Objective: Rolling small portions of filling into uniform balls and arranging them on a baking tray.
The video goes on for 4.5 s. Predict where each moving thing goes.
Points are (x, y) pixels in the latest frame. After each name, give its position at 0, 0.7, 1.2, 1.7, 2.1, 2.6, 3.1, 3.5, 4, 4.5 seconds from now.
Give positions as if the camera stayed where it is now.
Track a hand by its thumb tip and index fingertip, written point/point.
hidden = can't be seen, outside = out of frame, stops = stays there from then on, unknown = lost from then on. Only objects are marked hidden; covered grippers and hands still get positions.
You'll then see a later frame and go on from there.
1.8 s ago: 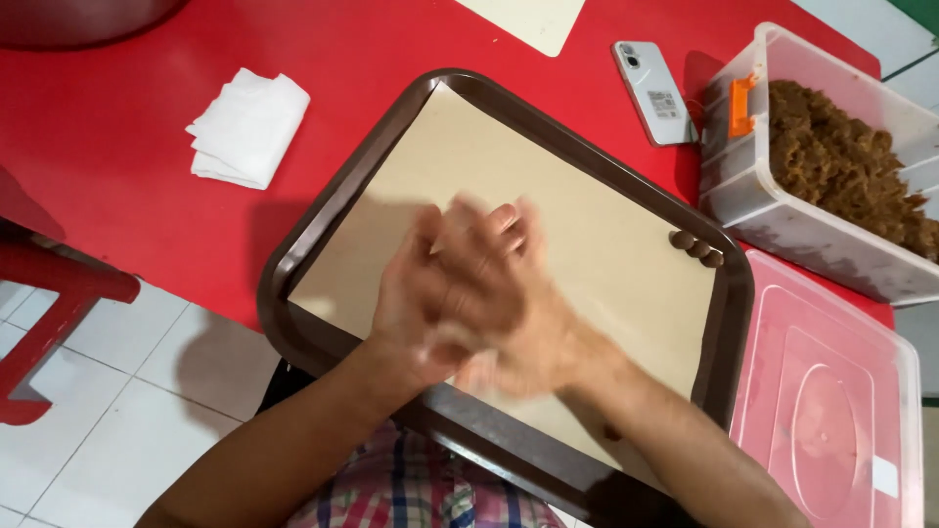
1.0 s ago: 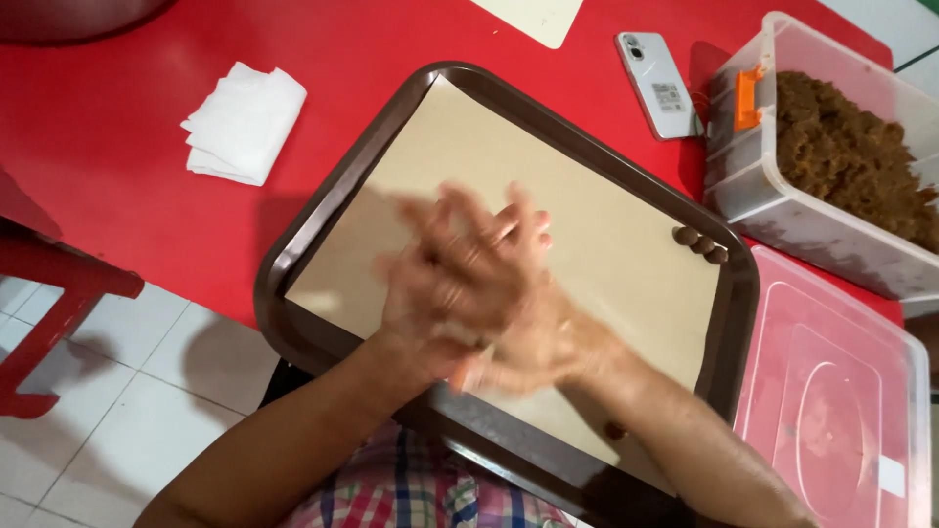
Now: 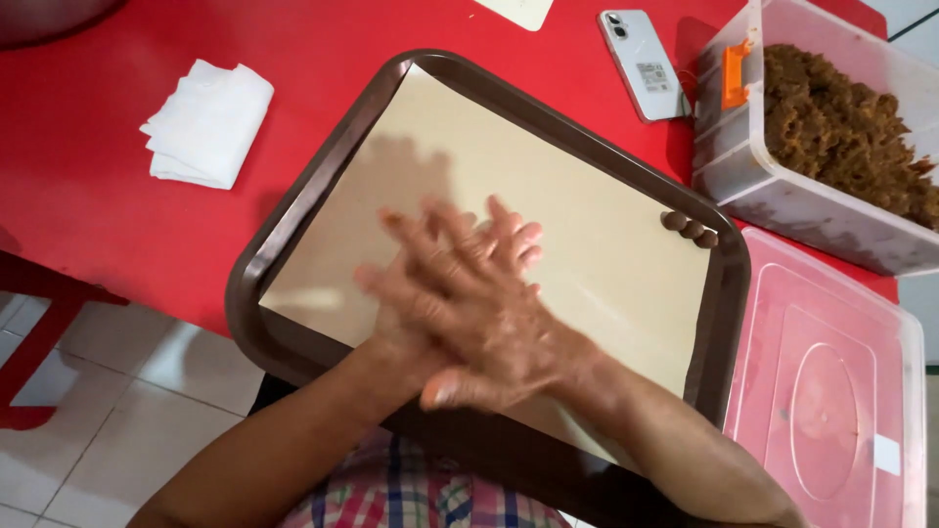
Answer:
brown filling ball: hidden hidden (507, 312) (512, 318) (528, 318) (511, 319) (495, 319) (483, 319) (468, 310) (482, 306)
left hand: (343, 315)/(355, 199) (459, 212)/(517, 182) (480, 222)/(560, 235) (494, 224)/(551, 218) (503, 220)/(572, 242) (496, 244)/(527, 229) (483, 237)/(513, 251) (469, 234)/(494, 270) (446, 218)/(540, 233) (459, 213)/(552, 233)
right hand: (446, 322)/(414, 192) (454, 333)/(422, 185) (480, 188)/(490, 115) (518, 289)/(461, 200) (552, 291)/(513, 175) (431, 338)/(413, 214) (442, 355)/(413, 227) (458, 330)/(442, 230) (808, 123)/(817, 114) (774, 157)/(809, 154)

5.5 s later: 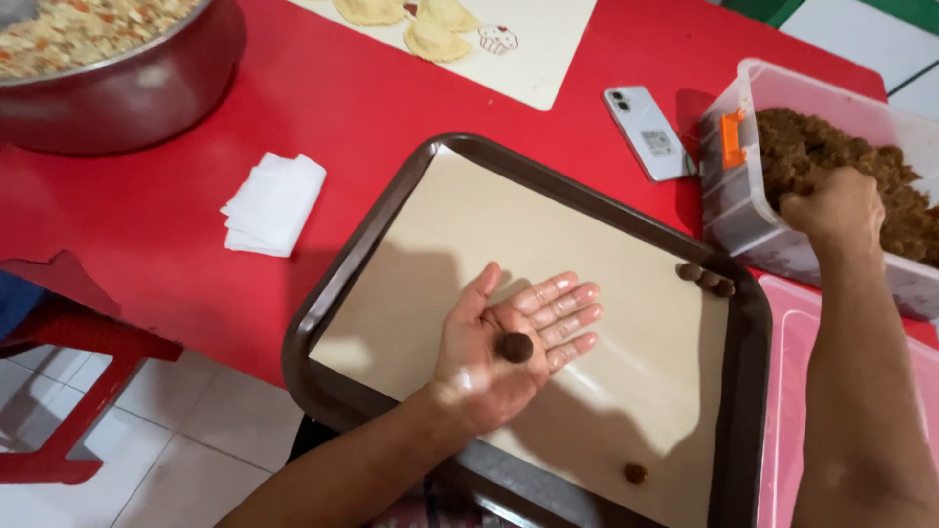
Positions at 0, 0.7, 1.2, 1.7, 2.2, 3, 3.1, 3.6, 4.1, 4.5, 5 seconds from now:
brown filling ball: (515, 348) (509, 343) (509, 342) (510, 340) (511, 342) (544, 352) (545, 357) (552, 353) (531, 359) (512, 359) (506, 355)
small pinch of brown filling: hidden hidden hidden hidden (699, 247) (574, 351) (570, 353) hidden hidden hidden hidden
left hand: (494, 265)/(577, 278) (489, 262)/(571, 276) (490, 263)/(573, 278) (489, 262)/(576, 278) (494, 265)/(571, 283) (535, 271)/(603, 290) (551, 280)/(605, 284) (547, 350)/(608, 288) (542, 350)/(590, 284) (516, 323)/(575, 284) (502, 287)/(569, 281)
right hand: (793, 205)/(800, 199) (798, 204)/(803, 204) (801, 206)/(806, 211) (823, 186)/(820, 204) (719, 251)/(698, 252) (574, 359)/(565, 359) (562, 360)/(564, 359) (574, 368)/(561, 342) (564, 369)/(554, 349) (619, 347)/(609, 330) (745, 254)/(792, 224)

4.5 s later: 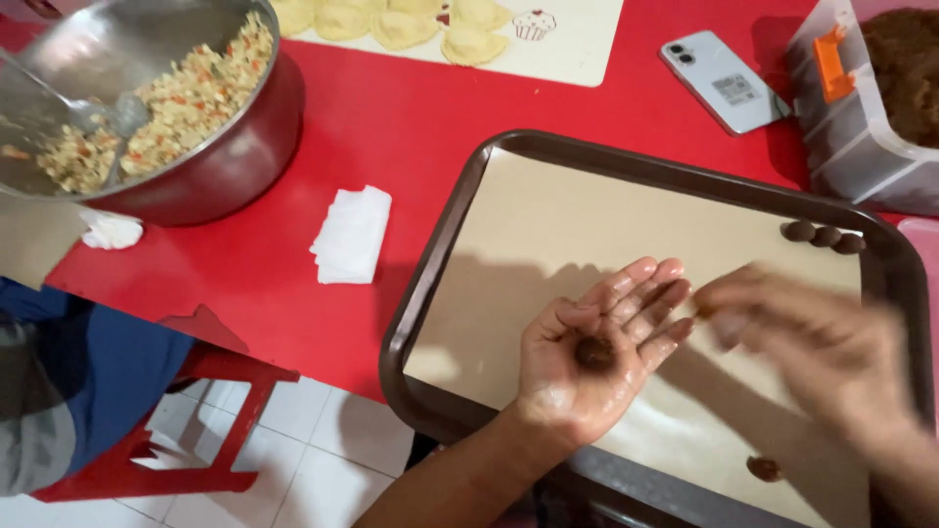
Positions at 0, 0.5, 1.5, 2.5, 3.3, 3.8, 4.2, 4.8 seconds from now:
brown filling ball: (593, 353) (585, 350) hidden (652, 370) hidden hidden hidden hidden
left hand: (590, 316)/(650, 267) (570, 281)/(642, 265) (624, 279)/(700, 244) (592, 261)/(675, 252) (582, 280)/(598, 235) (629, 262)/(688, 254) (632, 288)/(733, 268) (634, 278)/(689, 237)
right hand: (713, 326)/(699, 309) (867, 195)/(927, 147) (595, 393)/(593, 319) (683, 412)/(596, 274) (664, 376)/(598, 229) (624, 368)/(579, 242) (679, 354)/(701, 202) (599, 377)/(564, 263)

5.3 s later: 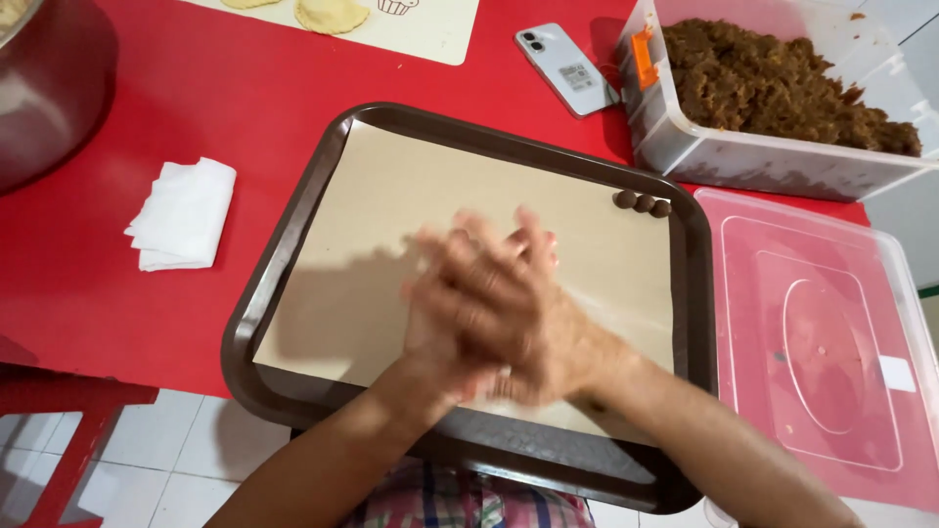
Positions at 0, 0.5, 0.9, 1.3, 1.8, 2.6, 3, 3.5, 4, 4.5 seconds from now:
brown filling ball: hidden (512, 321) (517, 305) (522, 290) (526, 278) hidden hidden (592, 192) stops
left hand: (482, 239)/(528, 207) (492, 264)/(516, 257) (496, 244)/(560, 240) (490, 234)/(528, 212) (514, 231)/(536, 261) (677, 228)/(694, 183) (616, 216)/(619, 190) (587, 211)/(590, 175) (579, 203)/(591, 174) (556, 184)/(564, 164)
right hand: (464, 396)/(407, 279) (500, 300)/(462, 174) (464, 310)/(444, 196) (462, 381)/(410, 255) (611, 206)/(609, 162) (743, 246)/(735, 238) (756, 252)/(746, 240) (758, 259)/(748, 248) (748, 257)/(741, 250) (790, 196)/(779, 190)

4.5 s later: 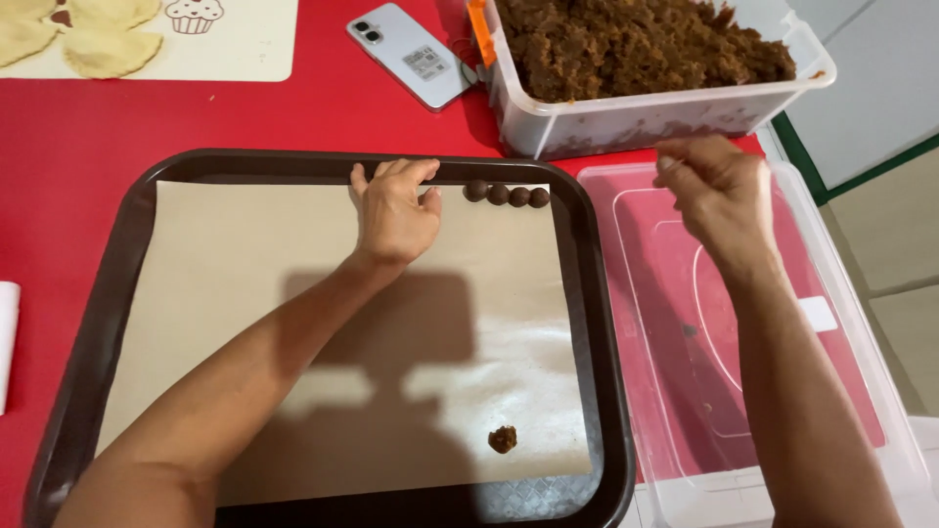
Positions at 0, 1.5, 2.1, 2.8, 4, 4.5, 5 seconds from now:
brown filling ball: (475, 191) (522, 231) (523, 245) (523, 258) stops
left hand: (434, 193)/(438, 168) (518, 223)/(528, 215) (522, 230)/(536, 237) (530, 245)/(544, 256) (526, 238)/(535, 263) (526, 227)/(533, 262) (526, 225)/(539, 263)
right hand: (666, 163)/(655, 158) (521, 243)/(514, 216) (528, 251)/(521, 233) (536, 257)/(528, 249) (528, 262)/(524, 248) (526, 260)/(523, 251) (523, 258)/(519, 255)

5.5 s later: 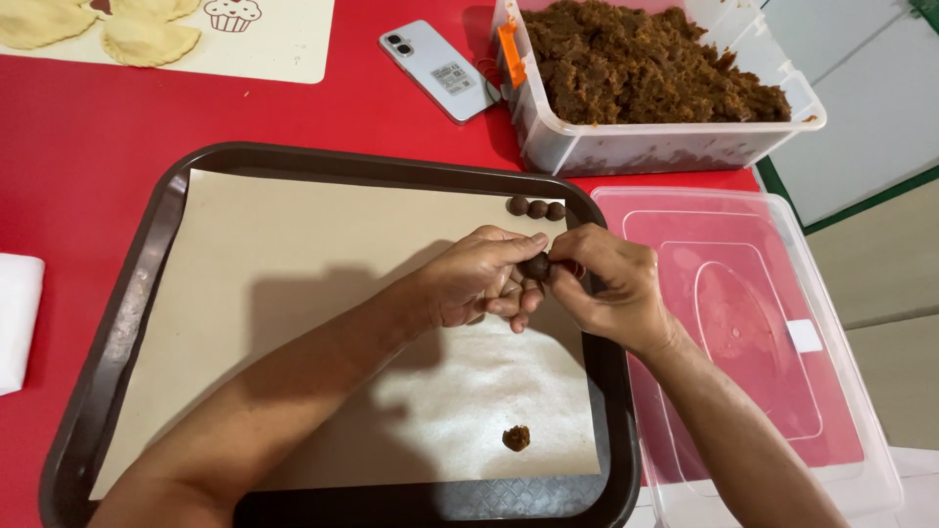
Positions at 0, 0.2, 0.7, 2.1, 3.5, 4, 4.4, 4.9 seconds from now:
brown filling ball: (536, 267) (539, 261) (516, 238) hidden hidden hidden (474, 223) (487, 202)
left hand: (550, 237)/(557, 275) (550, 234)/(560, 270) (516, 197)/(539, 235) (391, 197)/(415, 179) (404, 200)/(454, 192) (438, 221)/(478, 248) (490, 232)/(489, 223) (495, 218)/(499, 185)
right hand: (550, 261)/(543, 261) (554, 254)/(554, 247) (621, 103)/(616, 101) (379, 337)/(322, 190) (397, 324)/(353, 215) (416, 280)/(393, 177) (653, 83)/(657, 48) (656, 88)/(668, 58)

